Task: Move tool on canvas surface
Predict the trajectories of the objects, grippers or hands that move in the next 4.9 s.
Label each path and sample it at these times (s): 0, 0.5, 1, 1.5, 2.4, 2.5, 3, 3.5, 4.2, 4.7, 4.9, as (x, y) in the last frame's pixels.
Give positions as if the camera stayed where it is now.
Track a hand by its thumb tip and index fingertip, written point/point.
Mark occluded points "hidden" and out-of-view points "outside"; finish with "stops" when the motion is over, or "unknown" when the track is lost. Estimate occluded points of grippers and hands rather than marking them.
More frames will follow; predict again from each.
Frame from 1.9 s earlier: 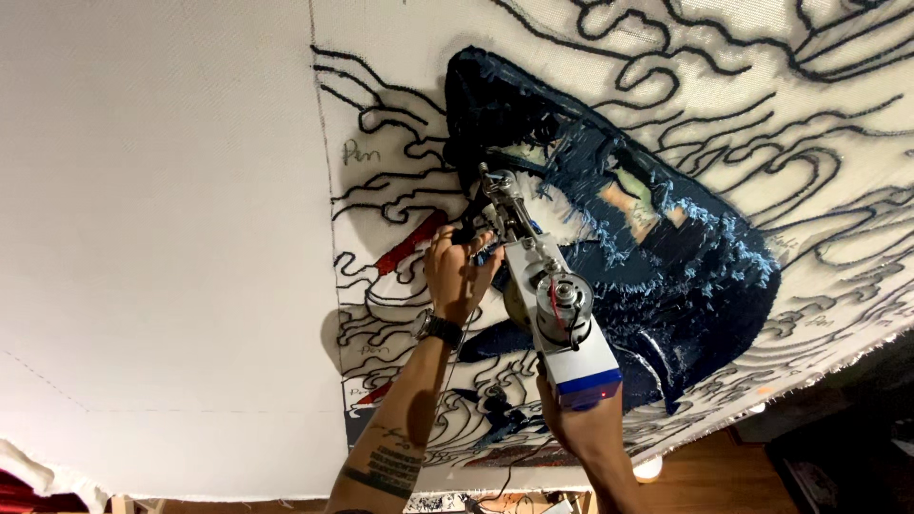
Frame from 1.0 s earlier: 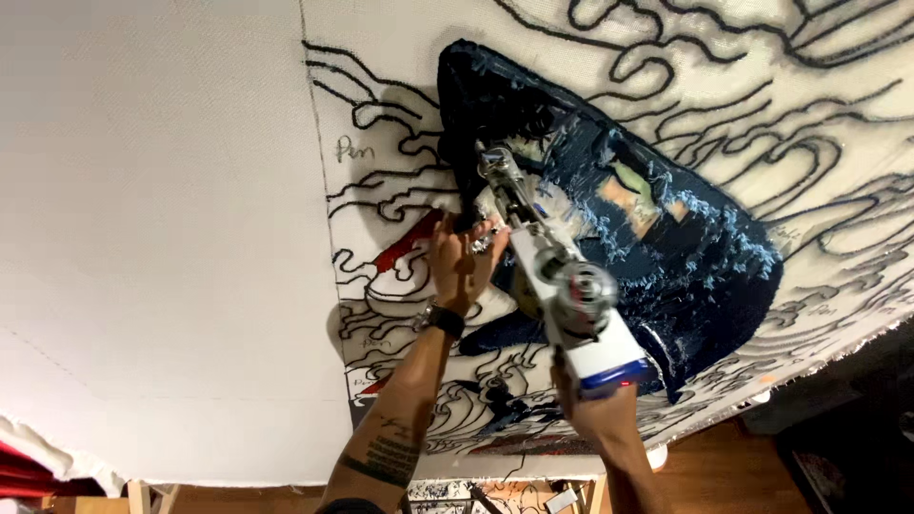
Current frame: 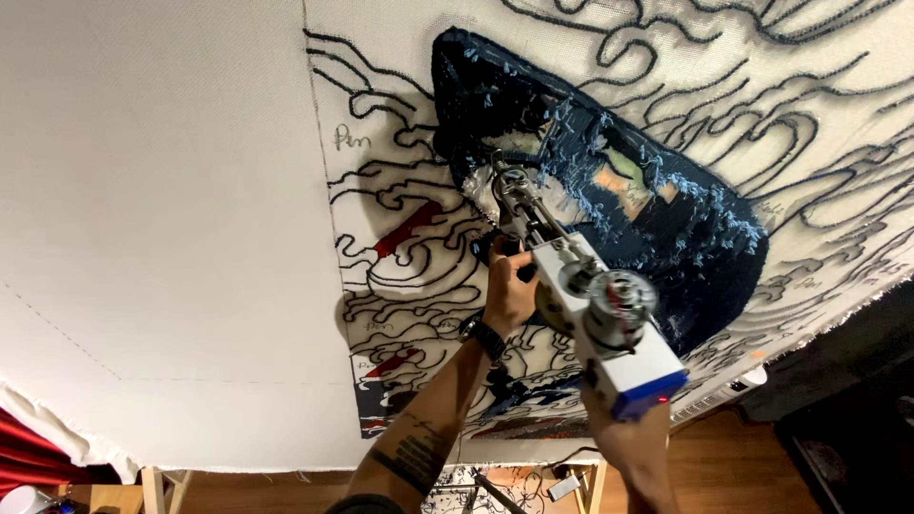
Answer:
white and blue tufting gun: (591, 303) (562, 297) (553, 301) (553, 309) (514, 277) (517, 271) (520, 264) (516, 260) (564, 262) (646, 300) (634, 299)
left hand: (546, 269)/(545, 257) (529, 265)/(508, 274) (531, 274)/(507, 276) (527, 269)/(520, 247) (474, 228)/(475, 216) (463, 219)/(467, 218) (478, 217)/(455, 220) (464, 212)/(437, 219) (502, 214)/(494, 211) (547, 250)/(538, 266) (544, 262)/(537, 256)
right hand: (583, 389)/(602, 350) (556, 376)/(564, 344) (550, 379)/(557, 349) (546, 391)/(553, 379) (534, 366)/(539, 309) (538, 354)/(546, 298) (503, 335)/(516, 325) (504, 335)/(522, 350) (549, 339)/(556, 320) (623, 376)/(616, 339) (613, 385)/(603, 341)

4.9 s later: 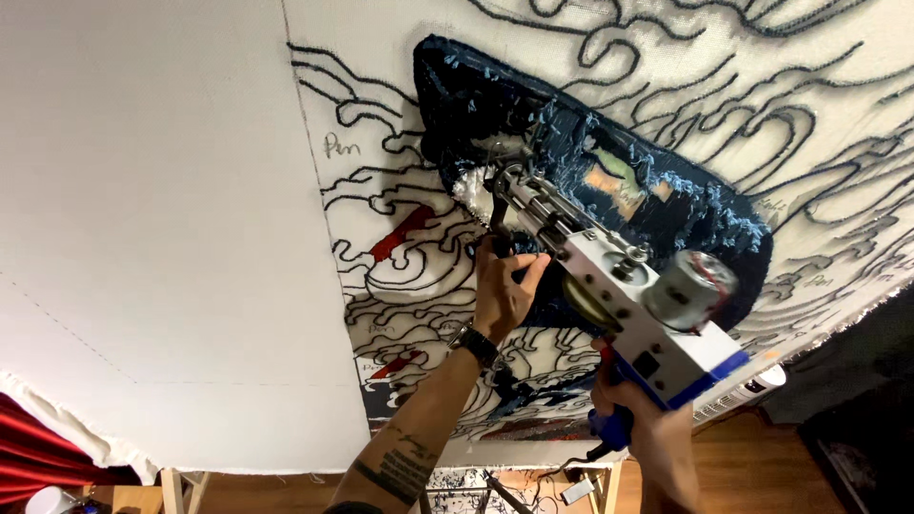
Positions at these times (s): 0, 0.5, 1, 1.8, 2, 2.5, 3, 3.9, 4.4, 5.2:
white and blue tufting gun: (628, 300) (566, 309) (566, 311) (649, 302) (645, 295) (623, 285) (598, 272) (542, 266) (553, 265) (549, 256)
blue yarn strand: hidden hidden hidden (504, 301) (523, 284) (511, 279) (510, 271) (468, 283) hidden hidden
left hand: (540, 264)/(533, 258) (531, 269)/(528, 280) (533, 275)/(530, 282) (534, 271)/(525, 291) (533, 276)/(531, 281) (535, 271)/(531, 272) (527, 257)/(519, 263) (488, 228)/(473, 229) (485, 230)/(465, 230) (452, 222)/(447, 235)
right hand: (605, 388)/(595, 343) (566, 397)/(578, 358) (562, 402)/(572, 372) (642, 393)/(618, 357) (639, 396)/(613, 352) (611, 379)/(604, 331) (581, 363)/(590, 324) (550, 356)/(562, 325) (542, 345)/(556, 314) (547, 341)/(585, 314)

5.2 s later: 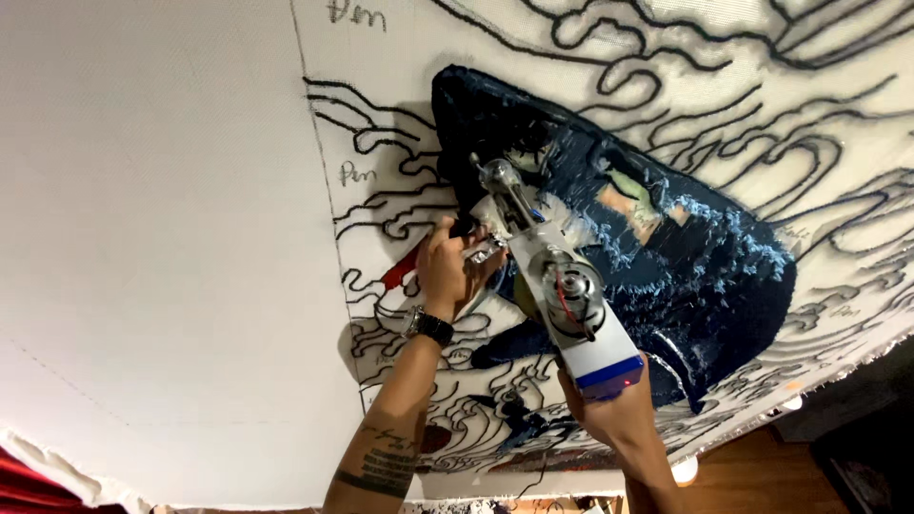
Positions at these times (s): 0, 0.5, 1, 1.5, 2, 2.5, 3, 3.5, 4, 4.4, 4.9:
white and blue tufting gun: (560, 287) (628, 322) (674, 354) (652, 331) (638, 320) (567, 314) (567, 311) (565, 301) (563, 298) (653, 334) (705, 341)
left hand: (458, 250)/(453, 263) (543, 271)/(539, 270) (573, 292)/(567, 291) (569, 298)/(565, 299) (564, 287)/(563, 284) (517, 277)/(511, 282) (513, 264)/(497, 249) (498, 258)/(495, 234) (503, 252)/(493, 224) (563, 282)/(546, 272) (514, 233)/(505, 225)
right hand: (561, 378)/(599, 349) (612, 414)/(614, 402) (654, 449)/(643, 395) (646, 435)/(629, 381) (632, 416)/(629, 392) (571, 398)/(576, 371) (562, 405)/(617, 372) (562, 395)/(576, 389) (582, 390)/(617, 373) (647, 420)/(627, 372) (705, 444)/(677, 389)

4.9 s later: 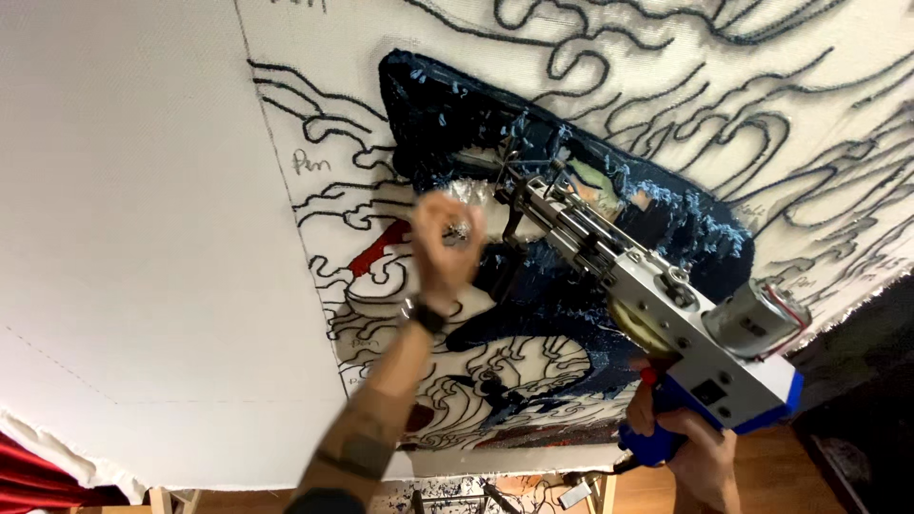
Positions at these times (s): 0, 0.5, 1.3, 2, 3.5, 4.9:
white and blue tufting gun: (665, 317) (671, 328) (664, 344) (667, 347) (684, 367) (676, 335)
blue yarn strand: hidden (493, 185) (561, 217) (627, 237) hidden hidden
left hand: (480, 215)/(471, 207) (477, 200)/(471, 177) (556, 228)/(559, 210) (631, 226)/(618, 228) (539, 69)/(558, 96) (555, 269)/(519, 301)
right hand: (663, 415)/(639, 364) (669, 413)/(643, 368) (671, 435)/(643, 385) (677, 452)/(644, 394) (697, 474)/(661, 416) (676, 421)/(645, 383)

